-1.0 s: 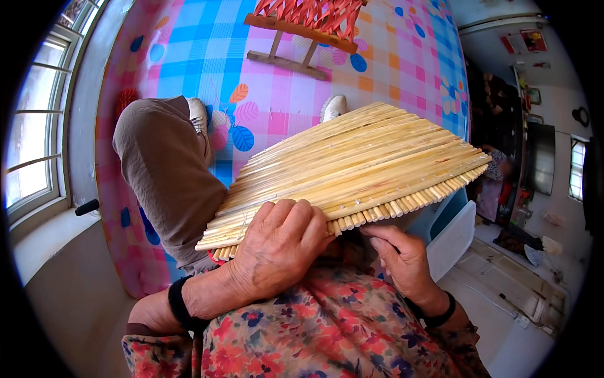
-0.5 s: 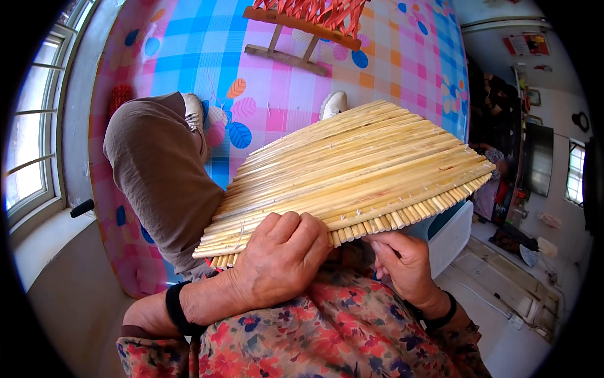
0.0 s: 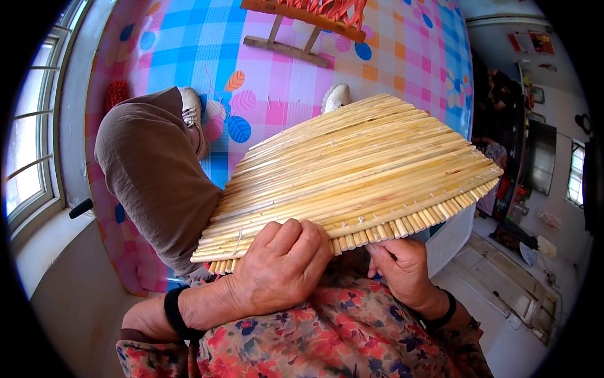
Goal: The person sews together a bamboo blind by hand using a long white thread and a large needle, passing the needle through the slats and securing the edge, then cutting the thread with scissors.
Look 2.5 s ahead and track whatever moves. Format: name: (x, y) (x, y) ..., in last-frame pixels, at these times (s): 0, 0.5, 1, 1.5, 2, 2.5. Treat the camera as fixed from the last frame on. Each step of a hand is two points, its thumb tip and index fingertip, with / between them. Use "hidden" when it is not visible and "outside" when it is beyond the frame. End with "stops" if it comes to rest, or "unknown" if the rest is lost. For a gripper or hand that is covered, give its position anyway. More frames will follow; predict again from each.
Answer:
left hand: (315, 256)/(320, 233) (315, 258)/(321, 232) (315, 255)/(321, 230) (317, 248)/(323, 223) (315, 244)/(324, 220) (316, 234)/(320, 218)
right hand: (369, 247)/(362, 246) (367, 243)/(362, 239) (367, 243)/(361, 241) (369, 240)/(359, 239) (366, 228)/(358, 231) (361, 215)/(356, 216)

